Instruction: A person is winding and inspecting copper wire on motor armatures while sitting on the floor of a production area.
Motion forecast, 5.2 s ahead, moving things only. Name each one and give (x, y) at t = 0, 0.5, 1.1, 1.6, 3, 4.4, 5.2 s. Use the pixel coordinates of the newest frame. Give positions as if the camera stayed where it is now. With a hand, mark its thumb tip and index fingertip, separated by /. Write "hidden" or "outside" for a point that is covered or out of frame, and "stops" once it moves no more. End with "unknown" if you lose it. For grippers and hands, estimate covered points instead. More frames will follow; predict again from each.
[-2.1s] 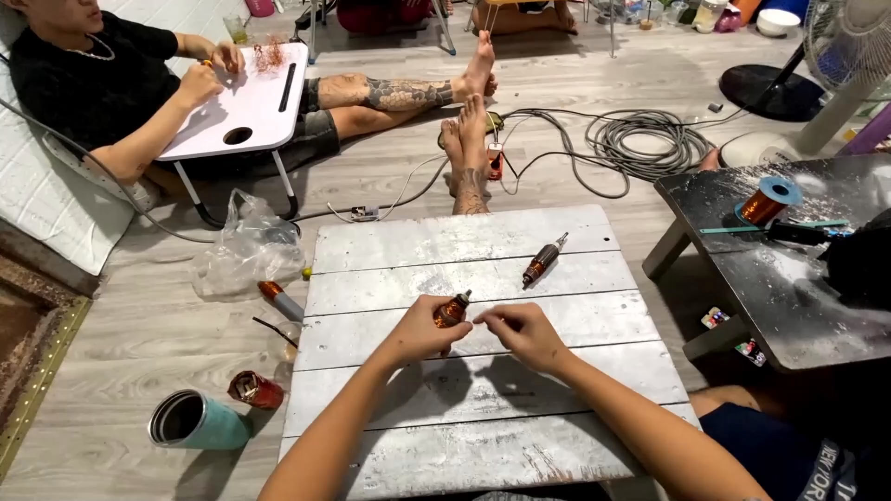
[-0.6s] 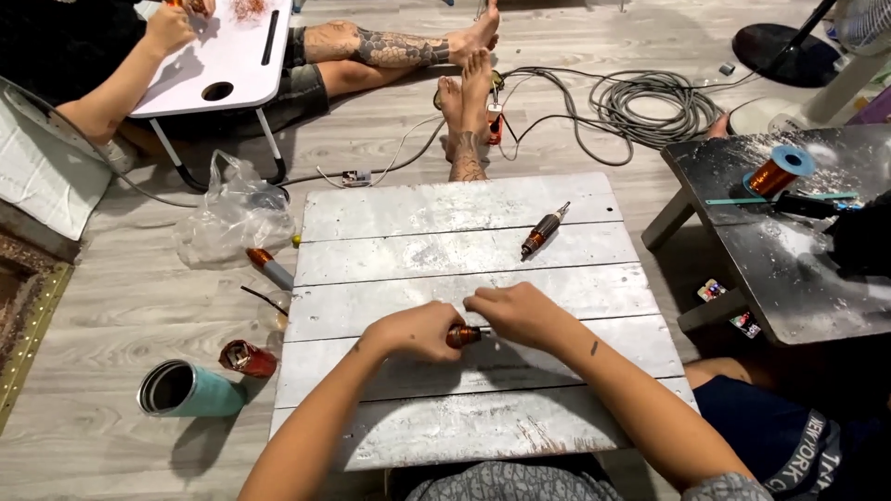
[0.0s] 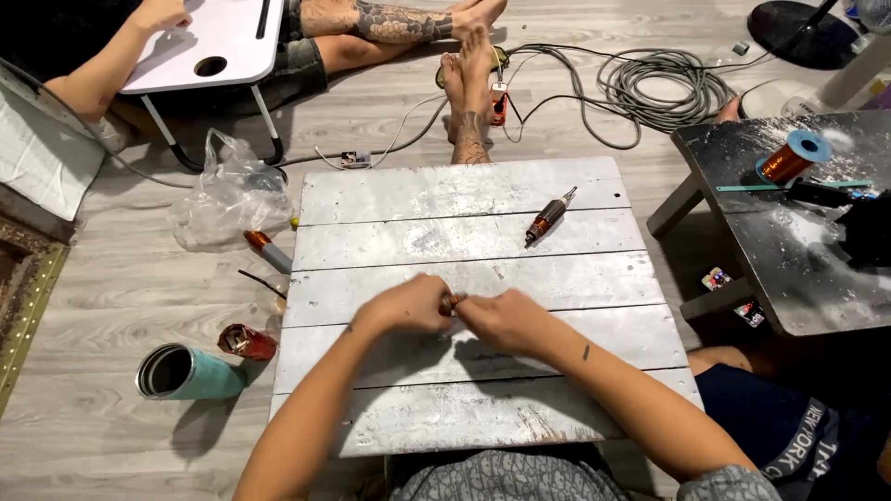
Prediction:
copper-wound motor armature: (445, 303) (448, 325) (458, 334) (447, 321) (458, 337) (461, 329) (456, 321)
left hand: (448, 331)/(439, 328) (452, 350)/(443, 348) (457, 353)/(442, 351) (450, 339)/(437, 342) (454, 353)/(443, 353) (462, 351)/(446, 348) (454, 340)/(441, 340)

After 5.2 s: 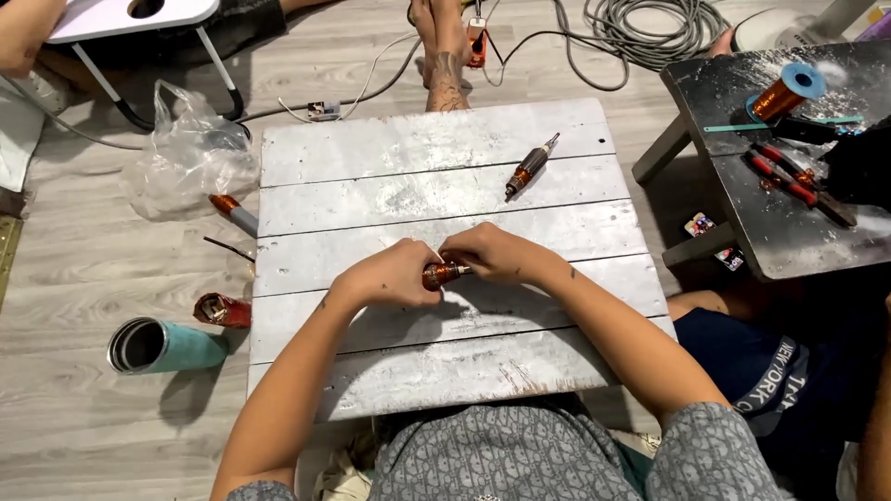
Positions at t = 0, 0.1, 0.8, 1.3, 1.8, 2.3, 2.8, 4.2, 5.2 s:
copper-wound motor armature: (437, 276) (437, 278) (424, 259) (423, 257) (427, 258) (426, 262) (415, 257) (432, 295) (423, 262)
left hand: (436, 295)/(422, 295) (434, 299)/(424, 300) (427, 281)/(407, 283) (425, 276)/(418, 275) (431, 284)/(418, 278) (423, 282)/(409, 284) (417, 273)/(407, 278) (426, 318)/(417, 316) (421, 284)/(408, 284)
right hand: (454, 251)/(447, 262) (456, 255)/(449, 263) (445, 275)/(443, 275) (444, 274)/(450, 281) (453, 289)/(453, 292) (451, 296)/(447, 296) (454, 303)/(448, 299) (455, 254)/(447, 255) (452, 297)/(447, 301)

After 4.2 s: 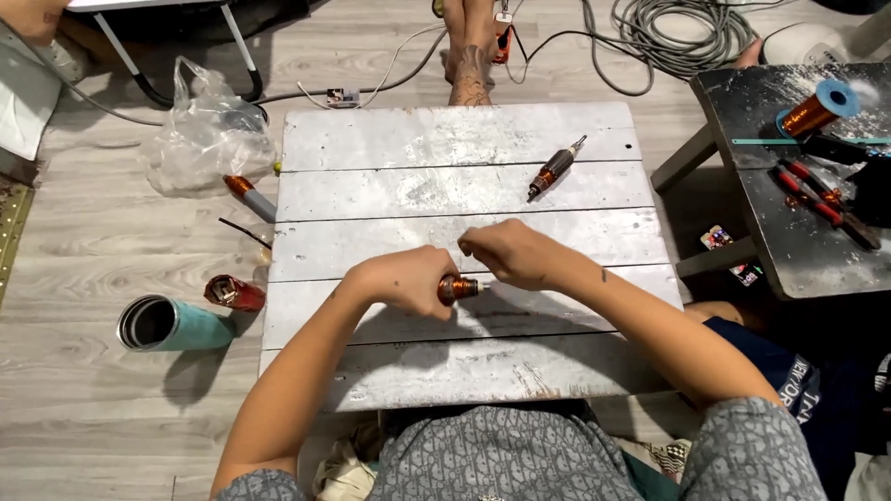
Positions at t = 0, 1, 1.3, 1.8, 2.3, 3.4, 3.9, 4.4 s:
copper-wound motor armature: (451, 288) (444, 254) (455, 276) (453, 257) (446, 250) (445, 272) (451, 292) (457, 283)
left hand: (444, 311)/(434, 308) (440, 276)/(427, 276) (449, 301)/(435, 299) (454, 281)/(442, 284) (441, 269)/(432, 269) (445, 296)/(437, 295) (449, 315)/(441, 312) (447, 305)/(441, 300)
right hand: (477, 248)/(468, 249) (471, 292)/(466, 296) (481, 254)/(472, 255) (471, 277)/(464, 282) (471, 281)/(462, 284) (476, 246)/(470, 254) (485, 243)/(478, 245) (483, 243)/(477, 248)

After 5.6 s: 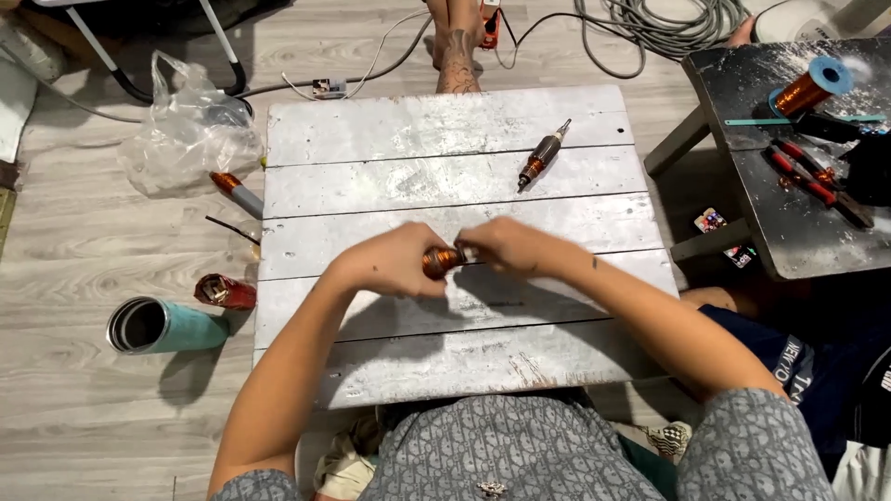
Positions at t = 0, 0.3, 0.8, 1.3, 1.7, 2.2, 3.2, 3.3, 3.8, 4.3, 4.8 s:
copper-wound motor armature: (439, 262) (438, 245) (430, 239) (427, 251) (429, 238) (441, 238) (436, 262) (436, 262) (447, 257) (441, 245) (444, 243)
left hand: (436, 283)/(433, 285) (439, 269)/(426, 269) (429, 260)/(417, 261) (428, 274)/(411, 276) (427, 263)/(417, 263) (444, 259)/(428, 260) (451, 291)/(435, 286) (453, 293)/(438, 287) (464, 282)/(466, 274) (452, 262)/(437, 233) (362, 211)/(405, 219)
right hand: (477, 251)/(471, 254) (473, 260)/(462, 266) (469, 267)/(452, 273) (462, 270)/(451, 275) (459, 262)/(450, 266) (469, 271)/(460, 278) (464, 253)/(435, 228) (462, 252)/(432, 235) (467, 250)/(441, 239) (467, 243)/(458, 242) (473, 228)/(463, 233)

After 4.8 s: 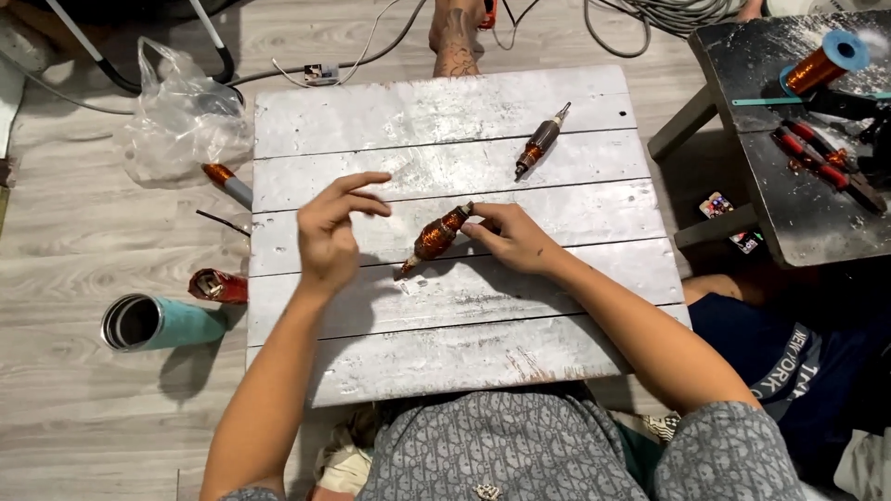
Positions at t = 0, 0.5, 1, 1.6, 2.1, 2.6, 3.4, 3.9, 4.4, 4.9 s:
copper-wound motor armature: (436, 238) (431, 241) (432, 231) (429, 263) (428, 262) (428, 288) (415, 255) (419, 249) (408, 257) (411, 258)
left hand: (348, 208)/(393, 216) (387, 233)/(409, 211) (452, 237)/(430, 222) (450, 277)/(448, 263) (443, 278)/(440, 269) (443, 303)/(434, 300) (427, 272)/(417, 269) (427, 269)/(420, 261) (419, 278)/(414, 274) (423, 277)/(416, 278)
right hand: (465, 221)/(456, 227) (462, 223)/(451, 228) (460, 223)/(447, 224) (468, 224)/(462, 232) (464, 228)/(455, 235) (462, 245)/(451, 248) (453, 286)/(451, 287) (462, 291)/(456, 290) (449, 297)/(442, 300) (444, 291)/(442, 295)

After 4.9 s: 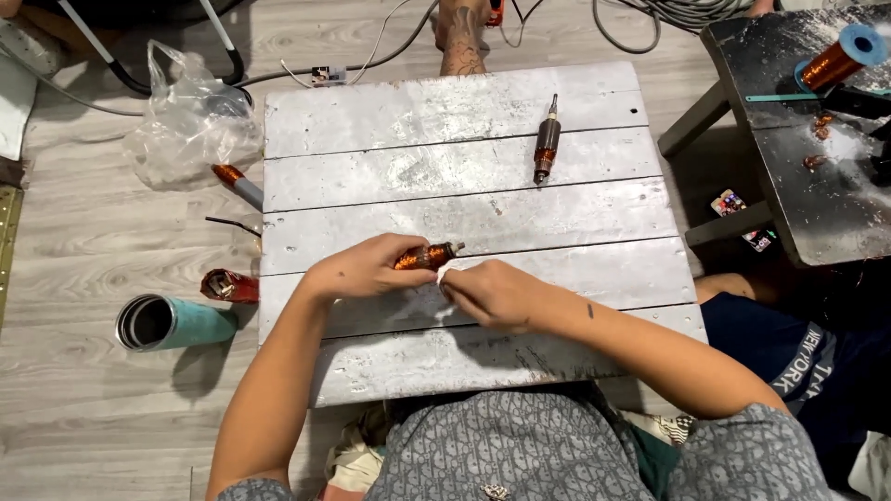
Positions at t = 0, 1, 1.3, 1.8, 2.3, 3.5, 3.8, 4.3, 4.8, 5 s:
copper-wound motor armature: (419, 257) (432, 257) (439, 286) (434, 272) (445, 294) (428, 260) (444, 302) (444, 301) (453, 285) (463, 267)
left hand: (431, 277)/(425, 277) (441, 269)/(432, 267) (451, 303)/(437, 299) (445, 282)/(434, 286) (453, 314)/(442, 302) (438, 276)/(423, 270) (452, 323)/(442, 314) (452, 322)/(444, 314) (464, 305)/(461, 282) (452, 278)/(450, 262)
right hand: (453, 291)/(450, 295) (466, 289)/(467, 286) (469, 231)/(468, 236) (465, 256)/(460, 264) (464, 230)/(465, 239) (465, 293)/(466, 294) (480, 249)/(481, 255) (468, 270)/(475, 271) (484, 250)/(485, 258) (477, 247)/(482, 254)

